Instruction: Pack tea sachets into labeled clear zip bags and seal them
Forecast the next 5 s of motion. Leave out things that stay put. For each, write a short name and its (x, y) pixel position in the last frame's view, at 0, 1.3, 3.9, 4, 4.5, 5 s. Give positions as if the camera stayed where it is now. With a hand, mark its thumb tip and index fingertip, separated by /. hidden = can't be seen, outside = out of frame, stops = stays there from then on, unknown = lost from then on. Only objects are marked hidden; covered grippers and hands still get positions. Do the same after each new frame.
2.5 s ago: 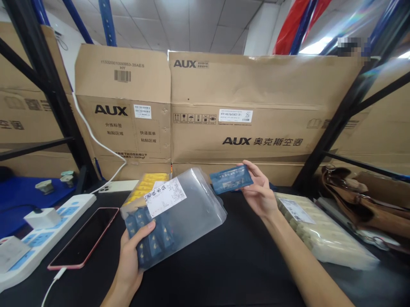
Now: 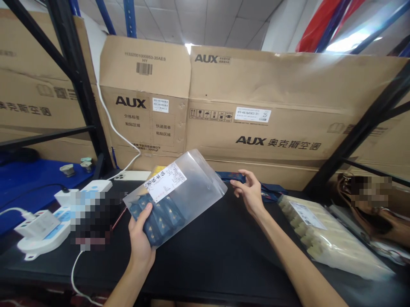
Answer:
labeled clear zip bag of blue sachets: (174, 198) (201, 221) (175, 201) (175, 203) (178, 204) (183, 210)
dark blue tea sachet: (231, 178) (215, 218) (184, 210) (185, 210) (186, 213) (191, 219)
dark blue tea sachet: hidden hidden hidden (223, 177) (232, 175) (226, 186)
left hand: (151, 201)/(148, 195) (174, 208)/(167, 202) (153, 202)/(151, 197) (154, 202)/(151, 196) (157, 203)/(154, 197) (164, 205)/(160, 197)
right hand: (229, 181)/(236, 172) (210, 217)/(208, 221) unknown

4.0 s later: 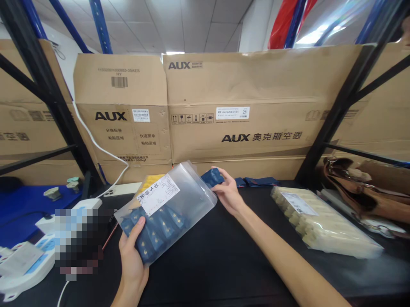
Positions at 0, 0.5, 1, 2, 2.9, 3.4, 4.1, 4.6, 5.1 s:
labeled clear zip bag of blue sachets: (165, 211) (168, 212) (174, 218) (179, 215) (188, 225) (174, 214) (175, 216) (176, 215) (179, 215)
dark blue tea sachet: (176, 217) (177, 220) (184, 226) (185, 226) hidden hidden hidden hidden hidden
dark blue tea sachet: (211, 178) (218, 175) (212, 186) (220, 179) (204, 213) hidden hidden hidden hidden
dark blue tea sachet: hidden hidden hidden hidden hidden hidden (218, 195) (225, 175) (214, 191)
left hand: (142, 215)/(140, 209) (146, 215)/(143, 209) (153, 215)/(149, 208) (152, 216)/(150, 209) (161, 217)/(157, 210) (151, 215)/(150, 208) (152, 215)/(151, 209) stops
right hand: (208, 188)/(208, 169) (221, 185)/(225, 164) (221, 192)/(220, 168) (227, 187)/(225, 163) (197, 207)/(193, 205) (214, 203)/(211, 192) (216, 201)/(217, 198) (218, 186)/(222, 168) (213, 208)/(210, 181)

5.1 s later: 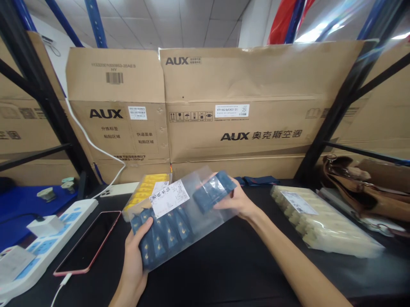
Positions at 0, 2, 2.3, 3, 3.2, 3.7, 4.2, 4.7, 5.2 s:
labeled clear zip bag of blue sachets: (178, 216) (162, 211) (161, 212) (169, 214) (172, 218) (179, 222) (179, 222) (179, 222) (188, 227)
dark blue tea sachet: (214, 191) (180, 209) (179, 209) (186, 214) hidden hidden hidden hidden hidden
dark blue tea sachet: hidden hidden (202, 191) (216, 181) (205, 189) (220, 197) (218, 205) (204, 211) (203, 225)
left hand: (152, 218)/(150, 211) (138, 217)/(135, 210) (137, 218)/(134, 211) (140, 218)/(137, 213) (142, 219)/(139, 214) (144, 221)/(142, 215) (147, 221)/(143, 215) (149, 219)/(146, 215) (156, 219)/(151, 213)

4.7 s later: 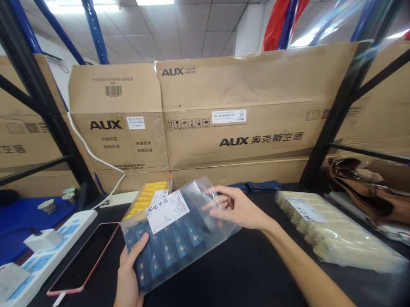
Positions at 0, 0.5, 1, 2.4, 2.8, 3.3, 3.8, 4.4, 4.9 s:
labeled clear zip bag of blue sachets: (178, 233) (187, 239) (163, 225) (166, 226) (170, 226) (178, 233) (187, 242) (173, 226) (194, 250)
dark blue tea sachet: (202, 222) (203, 237) hidden hidden hidden hidden hidden hidden hidden
dark blue tea sachet with red print: (237, 187) (237, 187) (237, 187) (208, 219) (228, 185) (216, 206) (214, 232) (196, 210) (217, 228)
left hand: (146, 232)/(143, 226) (153, 232)/(149, 224) (136, 230)/(136, 222) (138, 230)/(137, 222) (141, 230)/(139, 223) (147, 231)/(143, 223) (157, 234)/(150, 222) (147, 229)/(147, 223) (128, 232)/(118, 224)
right hand: (209, 217)/(201, 196) (229, 232)/(205, 217) (236, 196)/(233, 189) (206, 225)/(201, 214) (215, 197)/(218, 173) (214, 226)/(212, 210) (210, 229)/(215, 237) (230, 179)/(231, 184) (208, 208)/(208, 209)

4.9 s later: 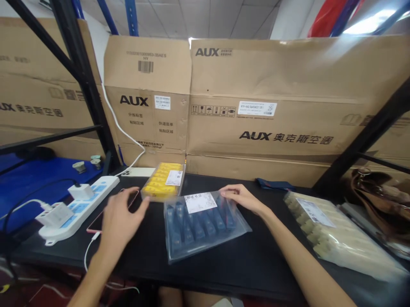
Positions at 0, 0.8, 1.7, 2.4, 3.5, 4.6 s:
dark blue tea sachet with red print: (225, 211) (225, 213) (225, 213) (225, 213) (225, 213) (230, 219)
smartphone in a pink case: (112, 212) hidden (146, 209) (143, 208) (120, 211) (115, 214)
right hand: (220, 193)/(218, 195) (226, 184)/(224, 187) (143, 239)/(155, 185) (145, 232)/(157, 183) (232, 174)/(229, 173) (230, 187)/(232, 181)

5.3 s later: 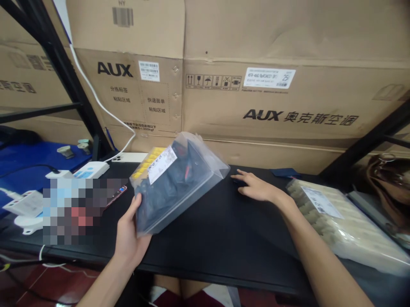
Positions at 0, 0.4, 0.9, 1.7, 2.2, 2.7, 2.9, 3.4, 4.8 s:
labeled clear zip bag of blue sachets: (176, 183) (179, 186) (164, 183) (170, 184) (203, 203) (199, 206) (198, 202) (158, 188) (168, 197)
dark blue tea sachet with red print: (190, 166) (196, 173) (191, 172) (184, 170) (221, 206) (228, 212) hidden hidden hidden
dark blue tea sachet: hidden (242, 178) (238, 178) (240, 161) (249, 186) (233, 192) (221, 192) hidden hidden
dark blue tea sachet: (286, 172) (286, 172) (286, 172) (286, 172) (286, 172) (286, 172) (286, 172) (286, 172) (253, 178)
left hand: (144, 194)/(149, 187) (140, 197)/(144, 189) (134, 200)/(137, 192) (133, 201)/(135, 191) (150, 200)/(146, 188) (156, 199)/(152, 186) (152, 199)/(151, 187) (132, 200)/(140, 192) (138, 196)/(145, 187)

